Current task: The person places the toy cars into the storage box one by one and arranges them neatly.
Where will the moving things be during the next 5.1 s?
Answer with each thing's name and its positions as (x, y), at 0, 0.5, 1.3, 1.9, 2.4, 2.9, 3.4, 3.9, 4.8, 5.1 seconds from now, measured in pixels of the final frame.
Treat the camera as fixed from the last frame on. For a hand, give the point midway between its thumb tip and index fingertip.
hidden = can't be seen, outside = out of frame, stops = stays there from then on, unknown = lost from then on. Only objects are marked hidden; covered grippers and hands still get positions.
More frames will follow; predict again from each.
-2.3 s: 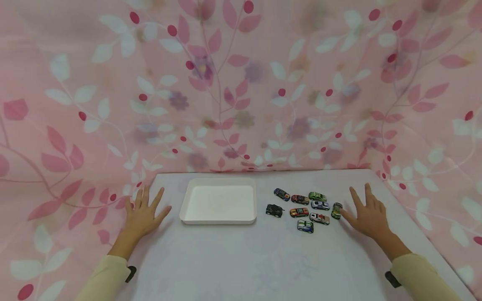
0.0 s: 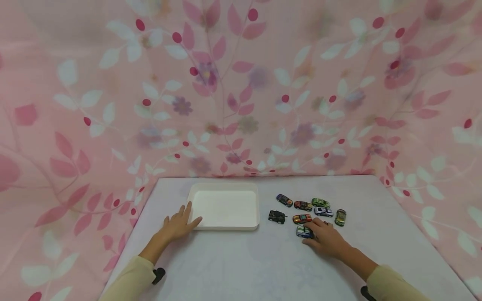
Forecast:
white rectangular storage tray: (224, 207) (223, 210) (227, 221) (228, 226) (228, 221) stops
white, blue and green toy car: (304, 232) (305, 232) (300, 225) (280, 209) (262, 203) (247, 207) (230, 216) (220, 222) (207, 228) (205, 229)
left hand: (192, 212) (191, 216) (192, 228) (194, 230) (195, 228) stops
right hand: (302, 235) (303, 235) (298, 229) (277, 213) (258, 207) (243, 211) (227, 219) (217, 226) (205, 232) (204, 232)

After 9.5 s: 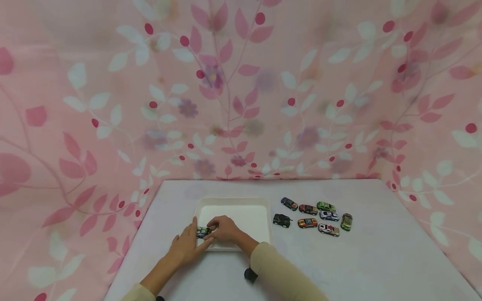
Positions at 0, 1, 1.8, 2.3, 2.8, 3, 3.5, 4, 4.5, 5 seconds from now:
right hand: (204, 235) (206, 238) (205, 231) (213, 213) (227, 207) (234, 203) (246, 200) (256, 197) (267, 195) (275, 196)

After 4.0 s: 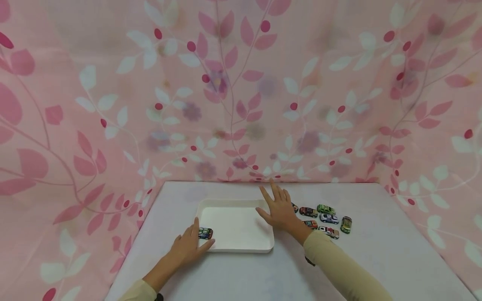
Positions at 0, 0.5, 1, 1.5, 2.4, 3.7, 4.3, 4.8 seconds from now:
right hand: (258, 199) (269, 197) (276, 198) (288, 198) (319, 201) (341, 207) (343, 213) (348, 223)

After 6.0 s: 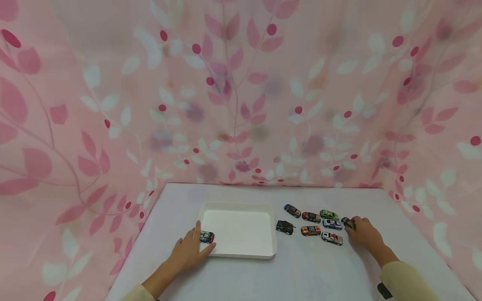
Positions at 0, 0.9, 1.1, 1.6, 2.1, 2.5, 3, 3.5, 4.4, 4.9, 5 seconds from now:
olive green and black toy car: (349, 223) (349, 221) (349, 213) (328, 196) (312, 196) (294, 196) (278, 197) (261, 205) (242, 219) (235, 221) (233, 221)
right hand: (351, 226) (350, 226) (348, 217) (325, 199) (309, 198) (291, 199) (274, 199) (256, 208) (238, 223) (233, 226) (231, 226)

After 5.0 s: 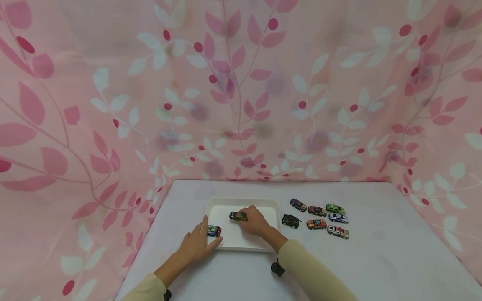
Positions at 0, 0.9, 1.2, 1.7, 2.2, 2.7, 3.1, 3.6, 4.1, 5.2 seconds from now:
olive green and black toy car: (239, 216) (223, 218) (219, 220) stops
right hand: (237, 221) (221, 222) (217, 223) (219, 222) (219, 222) (219, 221) (218, 225) (220, 224) (220, 223) (222, 209)

